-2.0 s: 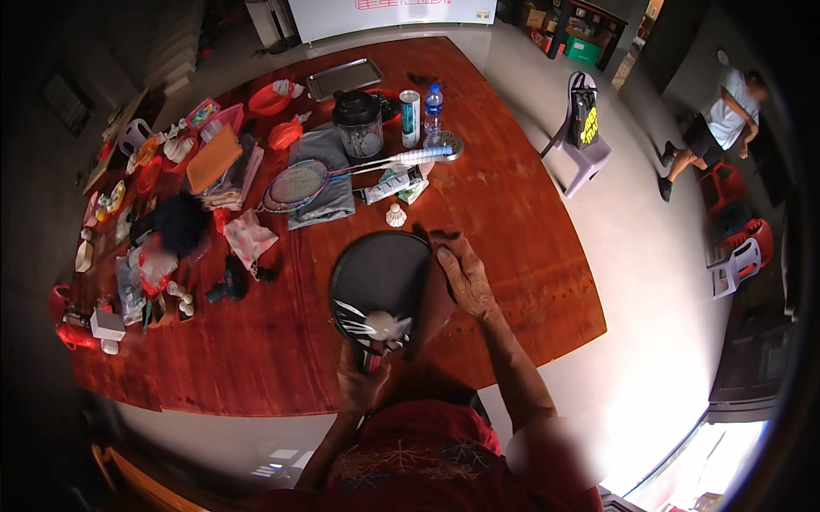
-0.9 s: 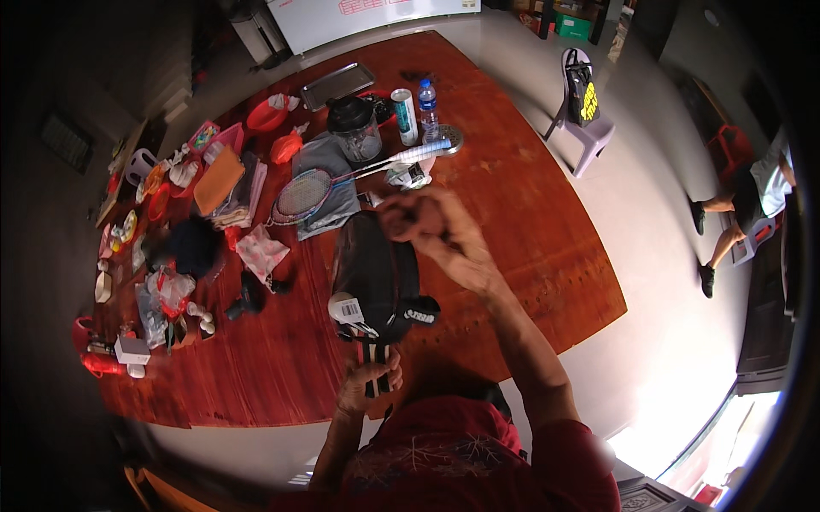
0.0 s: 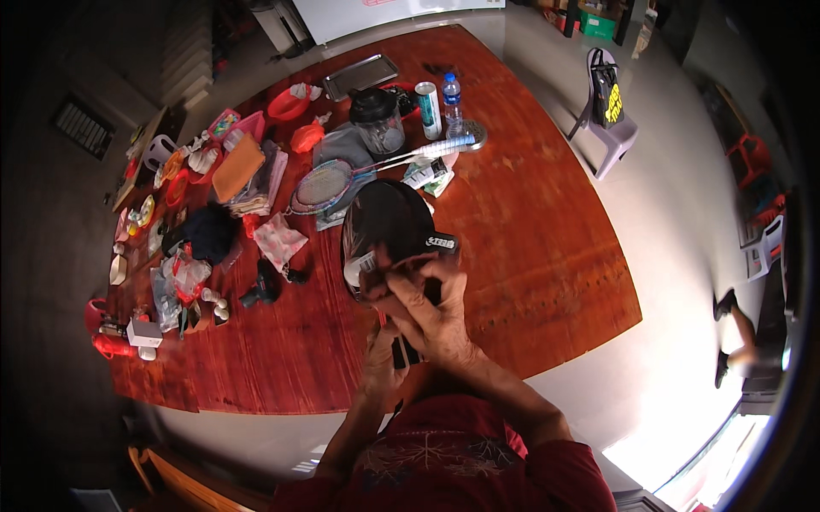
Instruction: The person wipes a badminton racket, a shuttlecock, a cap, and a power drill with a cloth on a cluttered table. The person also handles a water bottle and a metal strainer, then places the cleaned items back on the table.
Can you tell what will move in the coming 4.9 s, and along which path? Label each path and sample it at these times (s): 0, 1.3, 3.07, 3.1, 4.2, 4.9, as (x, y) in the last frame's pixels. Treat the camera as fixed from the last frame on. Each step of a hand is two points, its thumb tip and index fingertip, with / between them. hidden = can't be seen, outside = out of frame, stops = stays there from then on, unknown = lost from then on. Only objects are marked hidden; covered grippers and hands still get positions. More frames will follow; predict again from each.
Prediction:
black round table tennis case with paddles: (388, 243) (426, 281) (402, 241) (401, 245) (419, 270) (361, 247)
brown cleaning cloth: (407, 279) (454, 344) (408, 280) (412, 289) (452, 224) (390, 316)
left hand: (388, 323)/(394, 305) (422, 371)/(432, 360) (422, 335)/(413, 313) (418, 331)/(408, 303) (435, 353)/(430, 345) (341, 328)/(382, 297)
right hand: (398, 311)/(396, 277) (427, 290)/(419, 276) (404, 323)/(394, 303) (400, 337)/(388, 319) (454, 252)/(464, 221) (393, 355)/(383, 339)

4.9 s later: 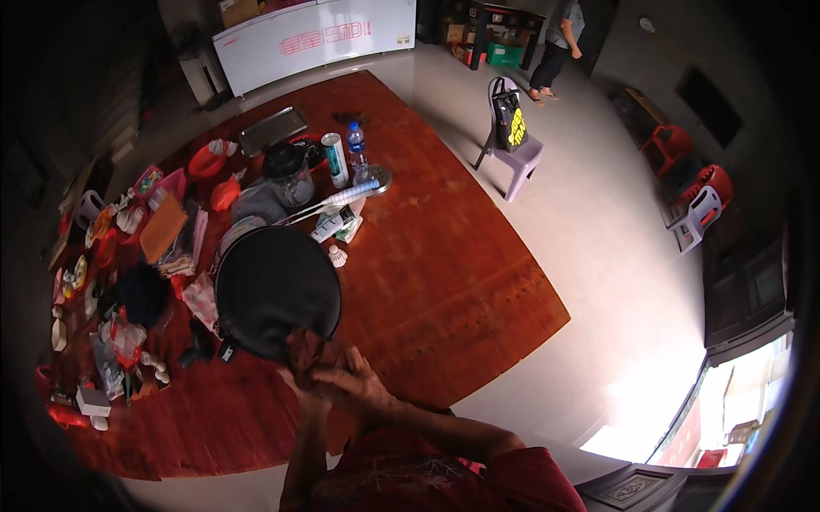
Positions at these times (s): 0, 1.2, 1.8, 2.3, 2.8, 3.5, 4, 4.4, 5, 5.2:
black round table tennis case with paddles: (278, 294) (262, 302) (321, 297) (292, 282) (255, 309) (271, 315) (274, 317) (277, 315) (296, 337) (319, 361)
brown cleaning cloth: (314, 355) (341, 362) (373, 368) (371, 333) (345, 380) (355, 388) (360, 360) (315, 381) (324, 335) (334, 309)
left hand: (272, 371)/(303, 338) (319, 361)/(313, 351) (351, 374)/(352, 364) (349, 352)/(316, 325) (312, 352)/(313, 340) (312, 360)/(320, 339) (272, 363)/(321, 340) (264, 362)/(315, 333) (335, 390)/(340, 382) (363, 407)/(361, 373)
right hand: (324, 391)/(310, 376) (338, 381)/(332, 351) (354, 393)/(355, 336) (344, 369)/(356, 330) (358, 411)/(344, 399) (374, 410)/(351, 390) (362, 375)/(353, 356) (326, 405)/(306, 389) (336, 373)/(315, 351) (341, 336)/(326, 312)

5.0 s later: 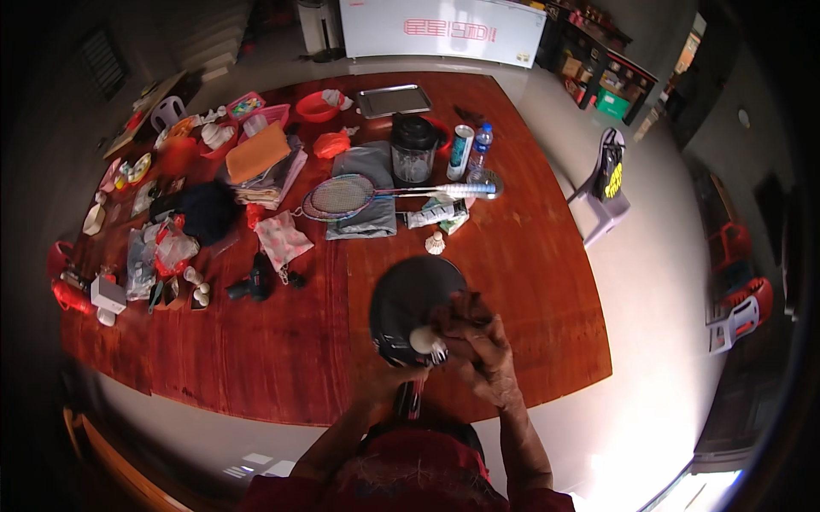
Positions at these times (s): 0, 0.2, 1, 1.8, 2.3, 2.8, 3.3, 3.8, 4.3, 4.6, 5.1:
black round table tennis case with paddles: (415, 311) (437, 341) (404, 283) (400, 250) (398, 260) stops
brown cleaning cloth: (461, 317) (465, 295) (458, 366) (480, 357) (468, 357) (457, 369) (445, 329) (377, 288) (374, 315) (371, 338) (381, 328)
black drill battery pack: (295, 279) (295, 279) (295, 279) (295, 279) (295, 279) (297, 284) (320, 281) (346, 285) (347, 317) (347, 343) (351, 382)
left hand: (420, 373)/(425, 366) (448, 397)/(452, 363) (419, 312)/(410, 303) (411, 280)/(406, 278) (406, 293)/(386, 295) (313, 293)/(292, 295) (341, 296)/(328, 293) (387, 310)/(368, 294) (396, 334)/(376, 306) (394, 347)/(371, 314) (400, 363)/(355, 336)
right hand: (457, 357)/(450, 331) (460, 323)/(458, 296) (460, 381)/(452, 369) (478, 371)/(474, 358) (468, 371)/(464, 358) (458, 376)/(452, 368) (443, 337)/(442, 330) (372, 302)/(371, 284) (379, 333)/(372, 314) (375, 340)/(362, 324) (380, 347)/(370, 333)

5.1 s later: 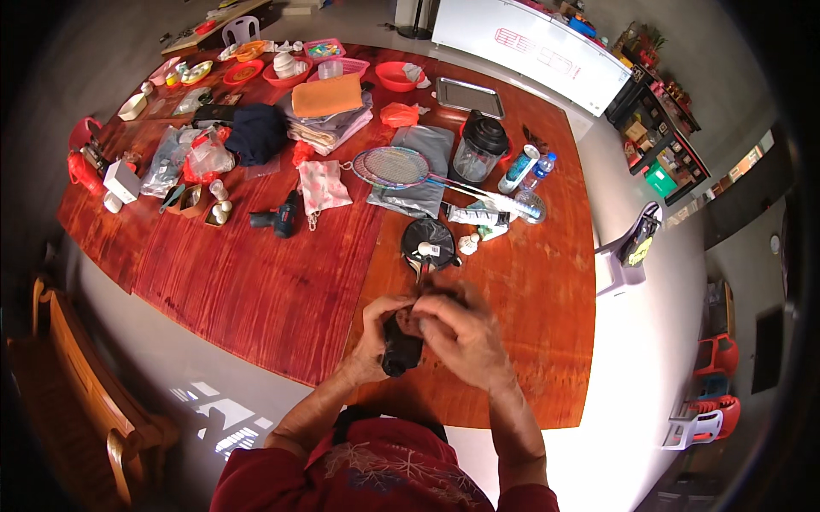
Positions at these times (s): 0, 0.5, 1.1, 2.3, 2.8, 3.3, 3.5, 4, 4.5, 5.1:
brown cleaning cloth: (433, 302) (431, 294) (404, 356) (464, 308) (416, 352) (417, 315) (438, 337) (417, 353) (423, 360) (422, 359)
black drill battery pack: (400, 346) (391, 320) (390, 309) (400, 315) (393, 304) (391, 302) (384, 298) (376, 316) (372, 325) (386, 320)
left hand: (425, 342)/(398, 302) (409, 346)/(409, 294) (411, 332)/(394, 293) (419, 337)/(411, 308) (375, 296)/(406, 295) (374, 283)/(410, 281) (358, 277)/(403, 282) (362, 294)/(407, 292) (365, 335)/(408, 309) (378, 321)/(399, 300)
right hand: (425, 320)/(422, 304) (424, 314)/(418, 292) (403, 381)/(393, 366) (448, 320)/(456, 303) (404, 374)/(402, 352) (409, 341)/(405, 318) (426, 358)/(426, 337) (407, 371)/(401, 356) (409, 379)/(407, 364) (410, 378)/(408, 363)

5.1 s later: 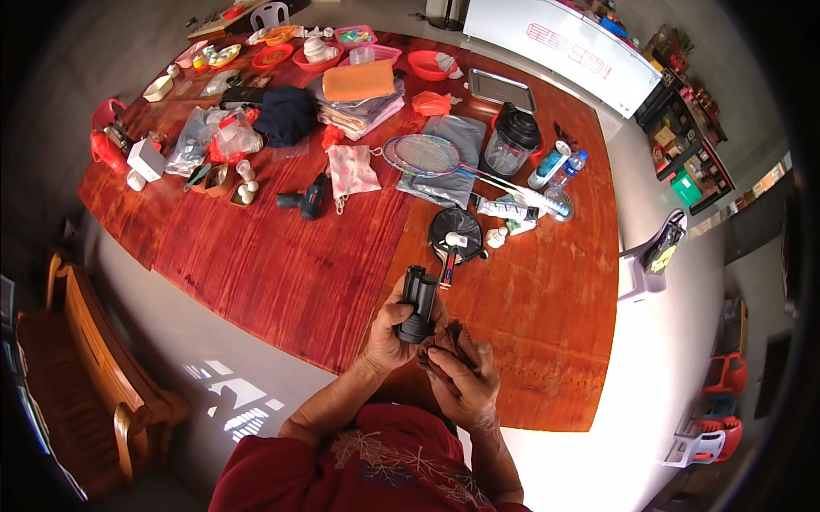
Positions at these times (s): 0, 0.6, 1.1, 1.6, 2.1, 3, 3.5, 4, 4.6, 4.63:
brown cleaning cloth: (447, 348) (451, 348) (465, 317) (466, 315) (463, 318) (451, 306) (443, 315) (449, 328) (464, 326) (479, 325)
black drill battery pack: (416, 305) (420, 310) (429, 309) (430, 308) (423, 296) (421, 312) (414, 328) (410, 324) (416, 336) (417, 337)
left hand: (406, 306)/(429, 286) (418, 316)/(437, 289) (422, 307)/(442, 288) (416, 290)/(446, 289) (394, 272)/(437, 281) (404, 283)/(444, 281) (405, 291)/(449, 294) (394, 289)/(449, 291) (420, 364)/(446, 313) (421, 367)/(445, 315)
right hand: (433, 367)/(434, 351) (435, 363)/(439, 347) (447, 336)/(454, 314) (448, 331)/(454, 315) (439, 331)/(452, 317) (445, 322)/(449, 308) (424, 340)/(427, 322) (430, 352)/(433, 336) (449, 345)/(453, 328) (461, 341)/(466, 324)

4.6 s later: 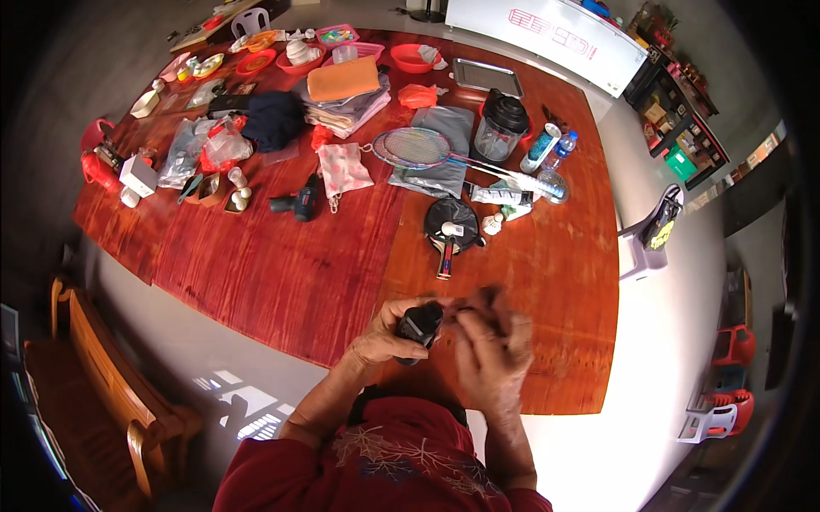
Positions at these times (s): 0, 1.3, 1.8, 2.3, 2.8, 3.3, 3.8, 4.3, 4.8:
brown cleaning cloth: (478, 312) (440, 346) (456, 316) (471, 321) (459, 315) (432, 332) (346, 290) (309, 305) (294, 292)
black drill battery pack: (418, 329) (405, 302) (420, 318) (430, 318) (425, 322) (390, 317) (333, 316) (268, 271) (261, 259)
left hand: (423, 359)/(444, 305) (384, 286)/(415, 281) (401, 289)/(426, 288) (413, 294)/(439, 292) (402, 303)/(433, 296) (369, 301)/(398, 285) (312, 288)/(358, 284) (250, 249)/(281, 248) (241, 240)/(269, 239)
right hand: (461, 330)/(464, 312) (434, 360)/(432, 335) (443, 336)/(449, 310) (461, 340)/(461, 313) (454, 339)/(451, 313) (430, 359)/(428, 321) (353, 312)/(338, 291) (310, 334)/(296, 301) (301, 315)/(279, 290)

